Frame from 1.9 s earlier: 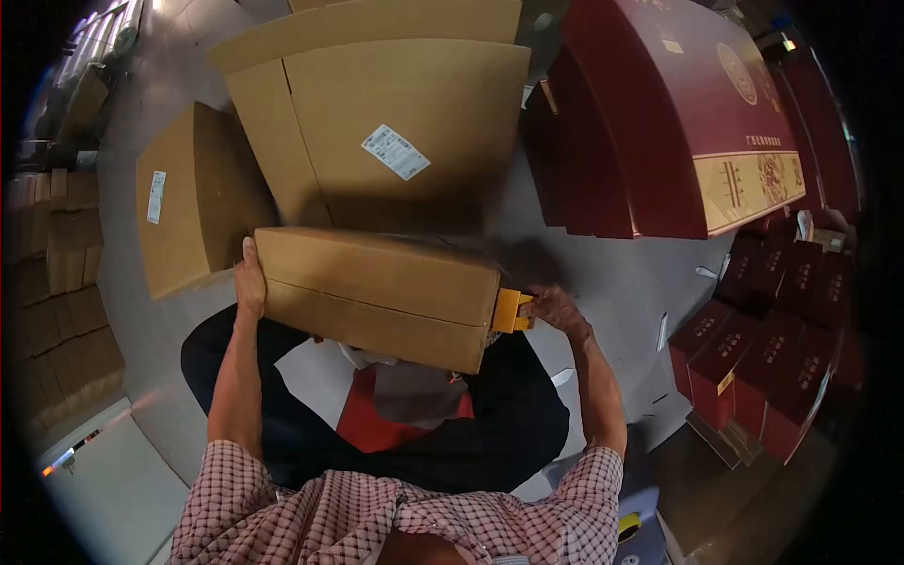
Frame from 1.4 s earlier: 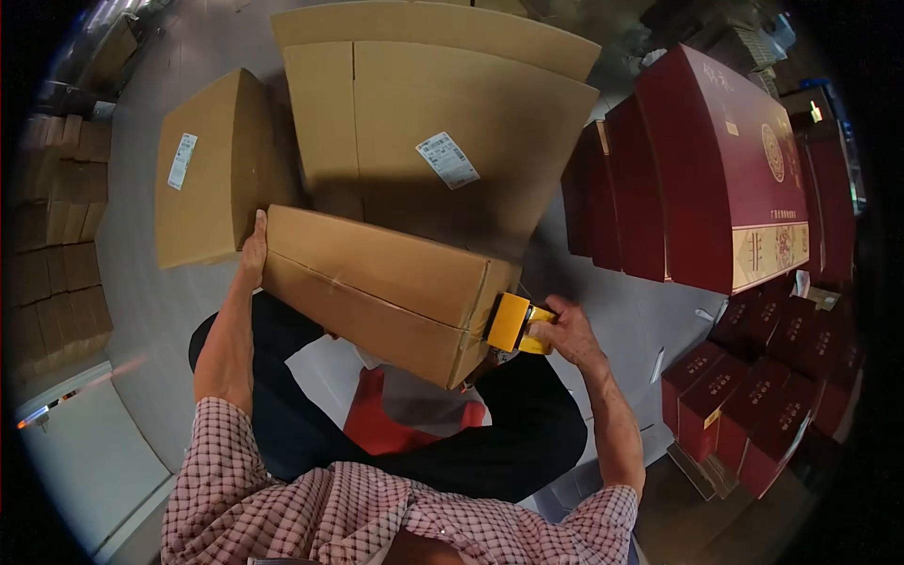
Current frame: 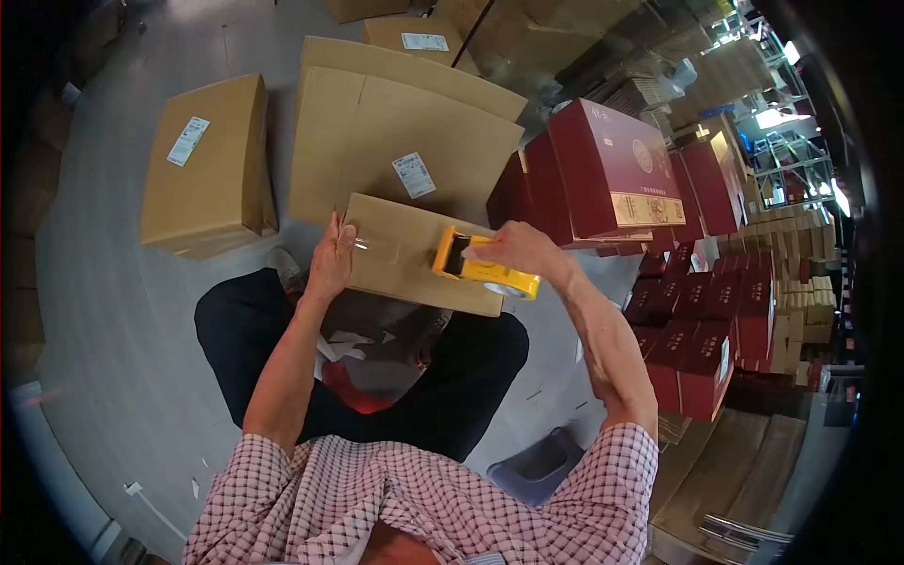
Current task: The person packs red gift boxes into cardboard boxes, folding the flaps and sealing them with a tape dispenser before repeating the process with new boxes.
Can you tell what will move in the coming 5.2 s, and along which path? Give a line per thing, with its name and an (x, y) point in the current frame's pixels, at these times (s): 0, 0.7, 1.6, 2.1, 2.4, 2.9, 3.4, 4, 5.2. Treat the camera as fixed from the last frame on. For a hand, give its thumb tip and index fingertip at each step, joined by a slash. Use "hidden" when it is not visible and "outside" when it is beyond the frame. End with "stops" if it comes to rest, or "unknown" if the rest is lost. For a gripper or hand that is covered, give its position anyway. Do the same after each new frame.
sealed brown cardboard box: (421, 264) (416, 268) (398, 259) (402, 261) (407, 265) (420, 257) (417, 234) (255, 150) (186, 114)
yellow tape dispenser: (483, 264) (560, 282) (482, 348) hidden hidden hidden (448, 377) stops
foldable brown cardboard box: (400, 151) (400, 151) (400, 151) (400, 151) (400, 151) (400, 151) (400, 151) hidden (387, 185)
left hand: (350, 225)/(333, 211) (346, 225)/(342, 214) (343, 225)/(342, 224) (343, 226)/(346, 224) (338, 223)/(337, 216) (338, 226)/(339, 213) (320, 219)/(342, 214) (105, 167)/(114, 165) (164, 156)/(150, 139)
right hand: (469, 255)/(505, 260) (545, 284)/(569, 274) (472, 357)/(483, 360) (582, 247)/(541, 243) (498, 242)/(484, 246) (517, 233)/(515, 233) (500, 261)/(483, 251) (366, 145)/(374, 127) (445, 145)/(452, 123)

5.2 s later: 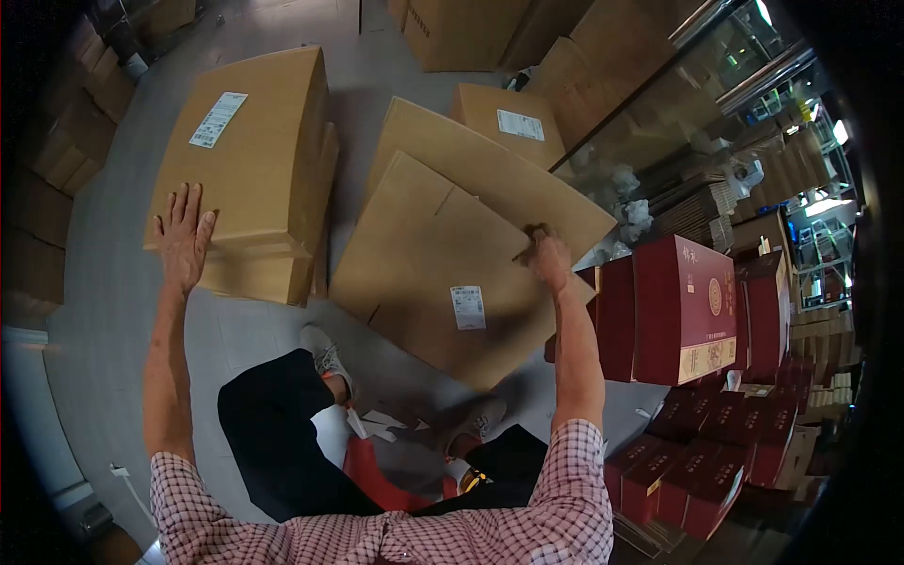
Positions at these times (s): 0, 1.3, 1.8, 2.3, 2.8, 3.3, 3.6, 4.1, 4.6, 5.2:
sealed brown cardboard box: (243, 158) (192, 257) stops
foldable brown cardboard box: (452, 275) (458, 361) (464, 359) (464, 345) (457, 350) (449, 348) (444, 341) (444, 350) stops
left hand: (211, 215)/(196, 185) (366, 341)/(318, 306) (386, 328)/(333, 283) (346, 357)/(361, 321) (348, 352)/(348, 330) (367, 360)/(352, 333) (368, 336)/(356, 311) (360, 343)/(340, 306) (350, 343)/(344, 318) (349, 341)/(342, 316)
right hand: (525, 256)/(537, 232) (556, 451)/(563, 423) (550, 448)/(549, 426) (590, 399)/(587, 406) (569, 401)/(568, 406) (535, 393)/(538, 395) (527, 389)/(533, 390) (494, 461)/(525, 445) (492, 452)/(526, 430) (495, 457)/(519, 449)

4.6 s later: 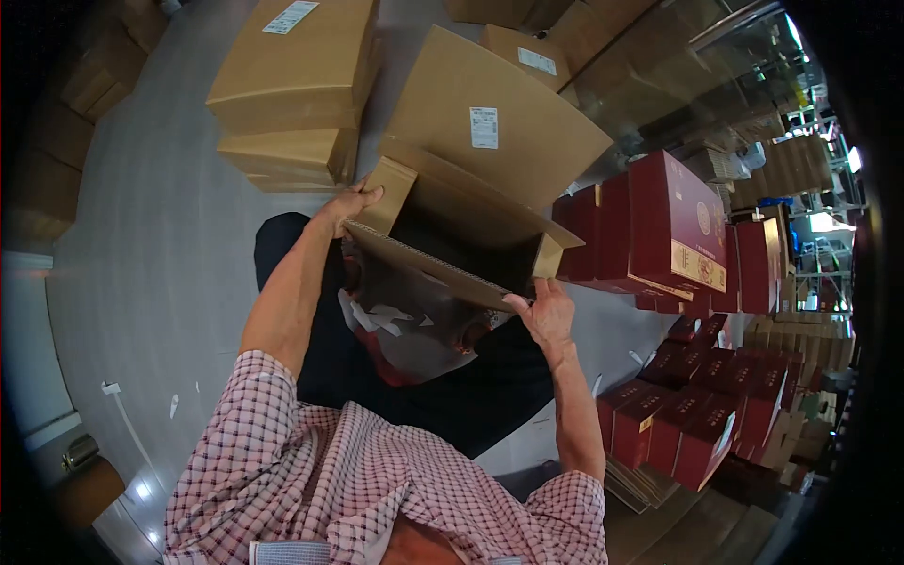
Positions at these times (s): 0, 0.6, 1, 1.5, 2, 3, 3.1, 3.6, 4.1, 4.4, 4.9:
right hand: (505, 295)/(536, 281) (507, 303)/(529, 306) (507, 273)/(525, 262) (491, 269)/(496, 244) (444, 223)/(434, 188) (395, 184)/(421, 167) (395, 188)/(420, 174) (393, 182)/(420, 177) (426, 189)/(448, 173) (516, 229)/(531, 220) (500, 372)/(505, 374)

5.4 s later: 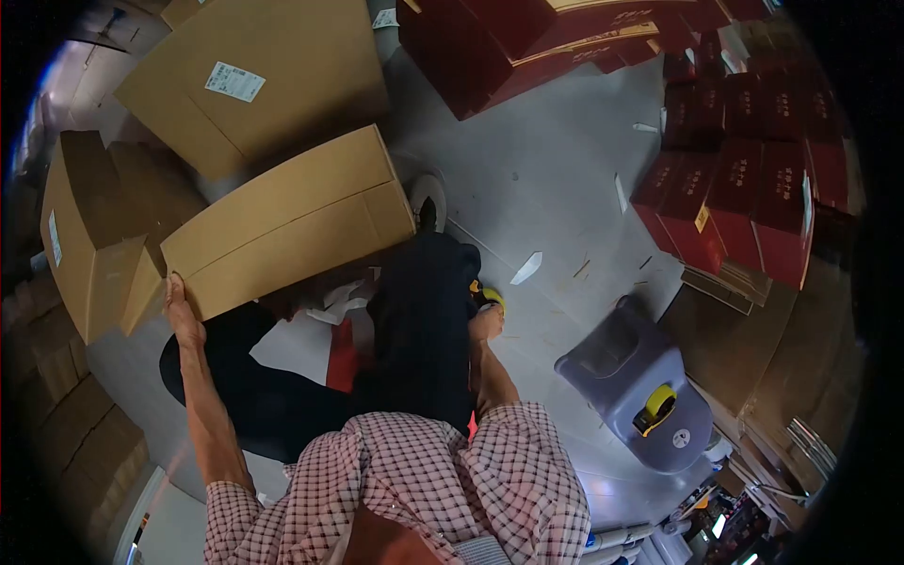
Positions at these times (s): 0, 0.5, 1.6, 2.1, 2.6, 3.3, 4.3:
yellow tape dispenser: (486, 298) hidden (160, 292) (158, 292) (150, 305) stops
foldable brown cardboard box: (290, 229) (275, 237) (237, 278) (204, 325) (232, 291) (254, 265) (255, 249)
left hand: (171, 276)/(175, 269) (173, 271)/(175, 254) (177, 274)/(176, 261) (178, 307)/(154, 296) (173, 282)/(177, 278) (197, 265)/(202, 264) (164, 252)/(179, 231)
right hand: (467, 300)/(493, 307) (463, 301)/(452, 304) (146, 291)/(171, 268) (150, 286)/(174, 271) (137, 298)/(160, 285) (130, 291)/(162, 283) (144, 294)/(162, 287)

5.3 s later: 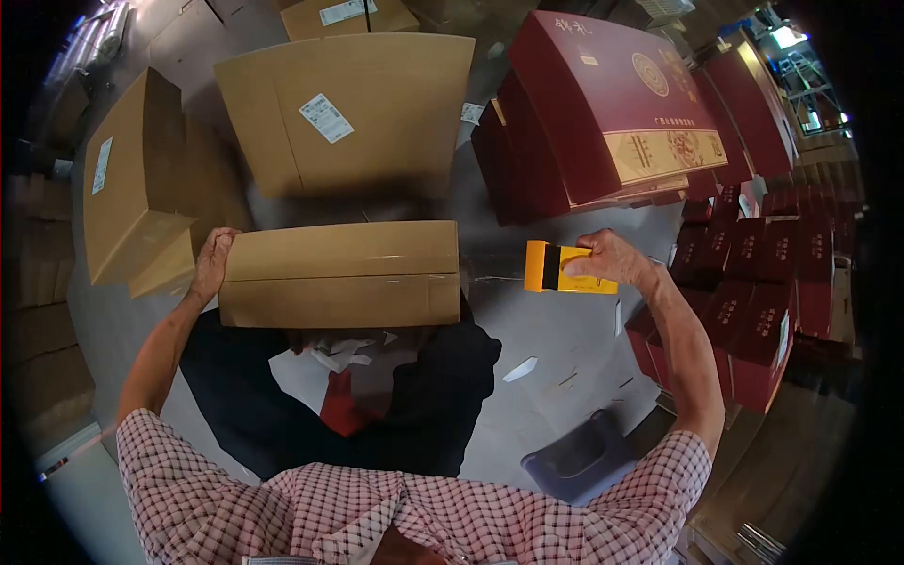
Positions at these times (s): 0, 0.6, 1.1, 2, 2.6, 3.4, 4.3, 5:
yellow tape dispenser: (568, 268) (540, 266) (495, 273) (431, 263) (452, 292) (281, 251) (277, 243) (230, 257)
foldable brown cardboard box: (340, 277) (351, 273) (350, 272) (308, 285) (339, 297) (310, 274) (347, 265) (359, 295)
left hand: (224, 234)/(236, 235) (377, 228)/(392, 202) (504, 242)/(516, 218) (192, 219)/(193, 220) (225, 213)/(234, 222) (264, 283)/(231, 226) (260, 252)/(270, 247) (222, 309)/(229, 296)
right hand: (564, 270)/(576, 267) (537, 267)/(552, 250) (492, 272)/(495, 259) (438, 264)/(443, 251) (442, 293)/(461, 278) (234, 243)/(265, 212) (210, 280)/(220, 289) (213, 297)/(245, 286)

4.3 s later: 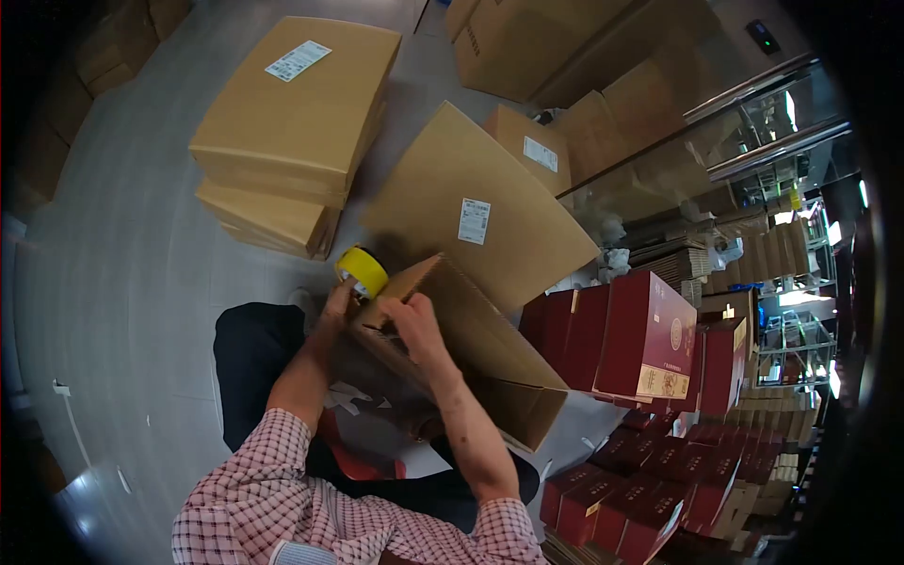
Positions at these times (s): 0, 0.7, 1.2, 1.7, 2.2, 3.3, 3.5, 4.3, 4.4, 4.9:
yellow tape dispenser: (360, 274) (339, 264) (318, 275) stops
foldable brown cardboard box: (459, 353) (421, 369) (415, 375) (415, 375) (415, 375) (415, 375) (415, 375) (415, 375) (415, 375) (425, 364)
red gift box with gold band: (650, 336) (650, 336) (650, 336) (649, 337) (639, 342) (506, 352) (471, 346) (427, 389) stops
left hand: (356, 275)/(362, 277) (330, 311)/(333, 302) (325, 280)/(323, 274) (559, 289)/(548, 274) (613, 293)/(615, 310) (400, 285)/(412, 250) (367, 271)/(382, 247) (351, 256)/(367, 244) (338, 253)/(349, 246) (356, 294)/(353, 297)
right hand: (382, 299)/(377, 310) (333, 297)/(349, 303) (629, 372)/(637, 365) (643, 374)/(655, 381) (664, 410)/(662, 418) (556, 470)/(544, 461) (531, 482)/(518, 473) (497, 387)/(500, 381) (443, 367)/(449, 361) (354, 319)/(370, 309)

